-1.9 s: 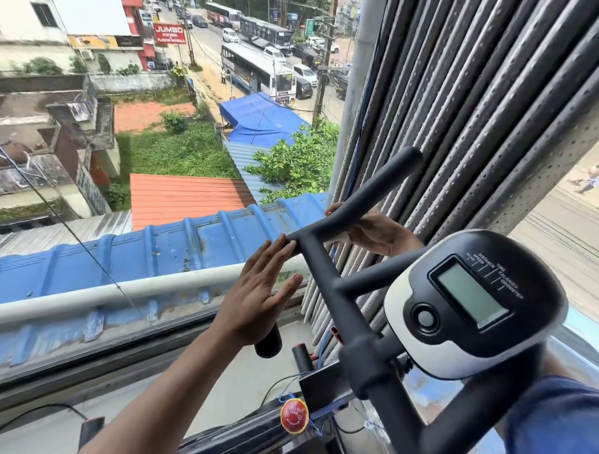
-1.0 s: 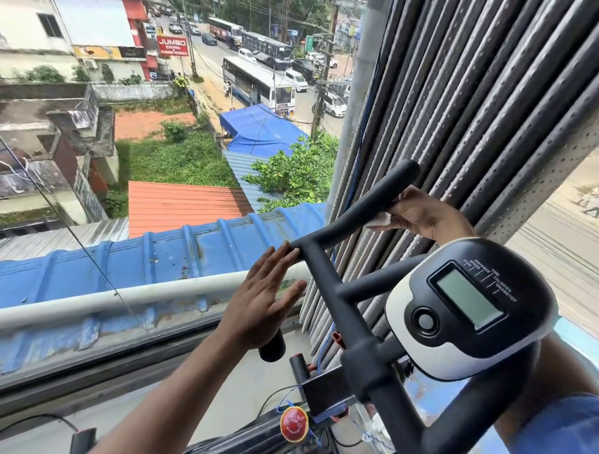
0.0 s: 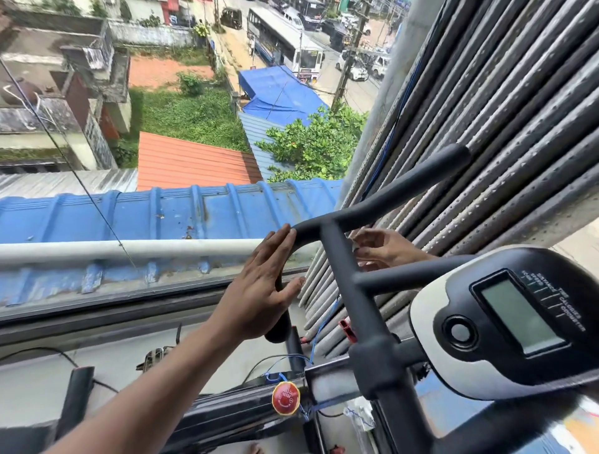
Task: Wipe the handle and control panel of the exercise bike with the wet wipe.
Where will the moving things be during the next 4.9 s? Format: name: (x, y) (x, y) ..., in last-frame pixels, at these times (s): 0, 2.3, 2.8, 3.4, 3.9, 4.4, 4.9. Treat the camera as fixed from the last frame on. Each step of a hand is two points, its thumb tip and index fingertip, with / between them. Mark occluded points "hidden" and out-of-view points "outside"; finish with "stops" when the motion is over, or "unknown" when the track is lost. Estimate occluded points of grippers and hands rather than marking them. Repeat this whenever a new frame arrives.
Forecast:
white wet wipe: (357, 250) (390, 296) (477, 242) outside outside (589, 327) (586, 305)
left hand: (301, 278)/(294, 227) (308, 278)/(295, 225) (390, 329)/(404, 259) (391, 335)/(408, 260) (396, 330)/(425, 258) stops
right hand: (348, 245)/(349, 243) (387, 280)/(374, 280) (508, 265)/(496, 264) outside outside (595, 384)/(587, 342) (557, 353)/(545, 309)

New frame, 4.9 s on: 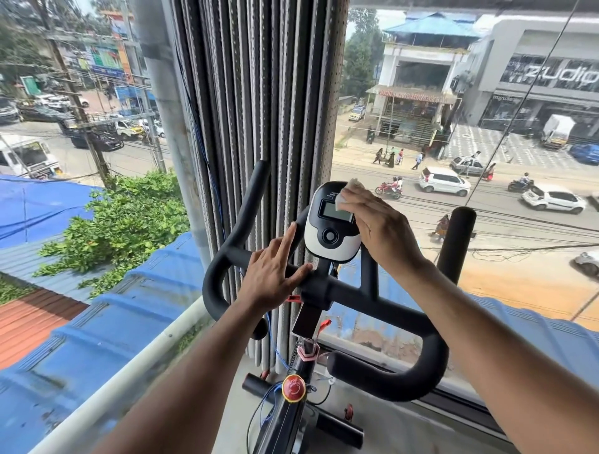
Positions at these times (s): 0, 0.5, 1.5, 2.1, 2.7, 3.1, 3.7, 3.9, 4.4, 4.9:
white wet wipe: (349, 192) (346, 188) (322, 186) (316, 199) (326, 248) (335, 233) (329, 222) (332, 207) (339, 210) (361, 239)
left hand: (309, 262)/(292, 221) (308, 262)/(292, 222) (295, 272)/(284, 231) stops
right hand: (357, 214)/(343, 203) (361, 207)/(344, 193) (325, 217)/(324, 187) (312, 253)/(310, 218) (338, 278)/(321, 256) (337, 272)/(325, 244) (321, 268)/(320, 227) (320, 253)/(322, 212) (337, 255)/(334, 212) (338, 289)/(354, 243)

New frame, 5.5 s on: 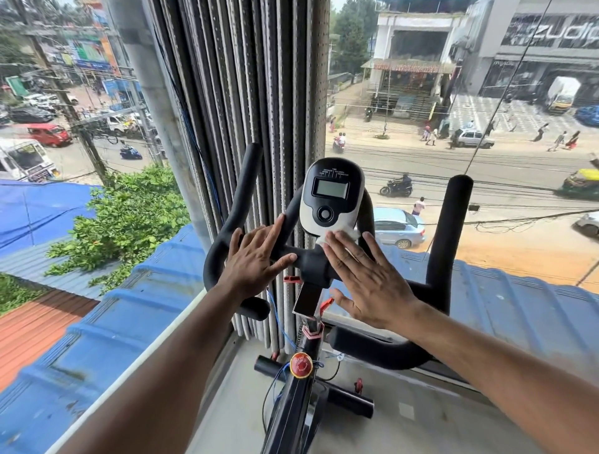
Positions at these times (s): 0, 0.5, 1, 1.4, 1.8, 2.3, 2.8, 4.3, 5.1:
white wet wipe: (335, 234) (329, 253) (323, 277) (324, 294) (320, 322) (320, 321) (313, 294) hidden (287, 363)
left hand: (292, 253)/(279, 213) (289, 266)/(275, 222) (282, 275)/(272, 232) (280, 274)/(272, 233) (279, 273)/(272, 233) (280, 273)/(272, 232) (279, 272)/(271, 233) (267, 275)/(268, 236) (267, 275)/(268, 236)
right hand: (331, 286)/(329, 241) (350, 280)/(328, 248) (331, 289)/(324, 271) (331, 293)/(331, 301) (325, 312)/(321, 314) (327, 303)/(321, 307) (319, 293)/(318, 292) (306, 314)/(296, 322) (288, 367)/(285, 353)

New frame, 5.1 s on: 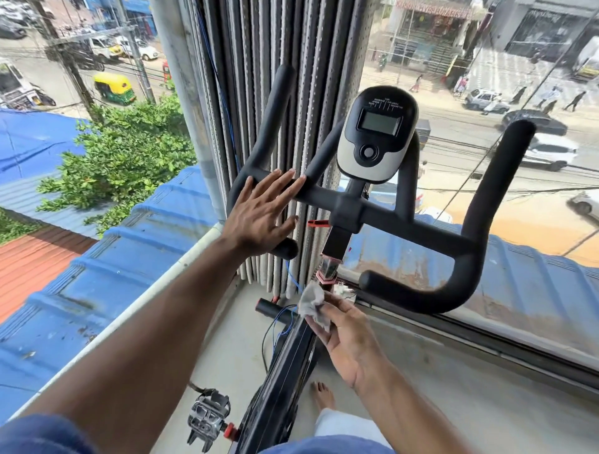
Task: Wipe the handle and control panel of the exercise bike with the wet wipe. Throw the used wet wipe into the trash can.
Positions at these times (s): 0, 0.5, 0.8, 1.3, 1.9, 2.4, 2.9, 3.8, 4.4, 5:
white wet wipe: (314, 302) (329, 267) (332, 271) (332, 289) (321, 316) (309, 367) outside outside hidden hidden
left hand: (296, 215)/(300, 174) (295, 216)/(298, 175) (293, 215)/(298, 175) (298, 216)/(298, 177) (291, 313)/(270, 276) (297, 427)/(264, 401) outside outside unknown
right hand: (316, 306)/(311, 294) (330, 270)/(331, 264) (338, 269)/(347, 268) (337, 286)/(341, 281) (319, 310)/(321, 299) (310, 370)/(310, 364) outside outside unknown

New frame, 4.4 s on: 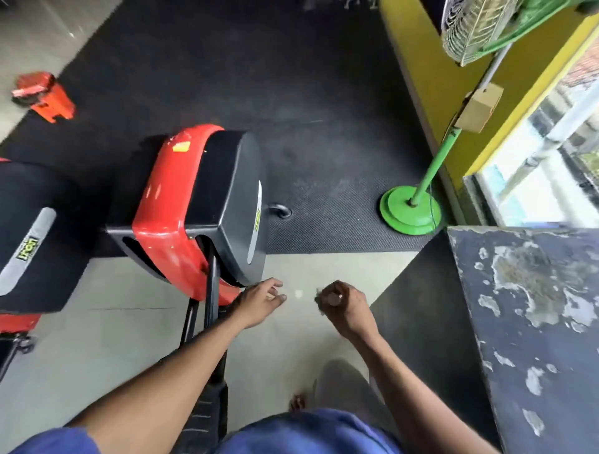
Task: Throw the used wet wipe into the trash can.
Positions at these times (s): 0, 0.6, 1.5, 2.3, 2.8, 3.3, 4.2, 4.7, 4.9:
white wet wipe: (328, 299) (332, 135) (284, 32) (195, 6) (130, 6) (64, 13) outside outside outside
left hand: (284, 299)/(280, 291) (302, 141)/(299, 141) (258, 45)/(255, 49) (173, 19)/(170, 23) (113, 23)/(111, 28) (49, 31)/(47, 35) outside outside outside
right hand: (319, 297)/(327, 303) (334, 129)/(338, 136) (282, 23)/(284, 29) (190, 3)/(193, 3) (128, 5)/(130, 4) (62, 12)/(62, 10) outside outside outside

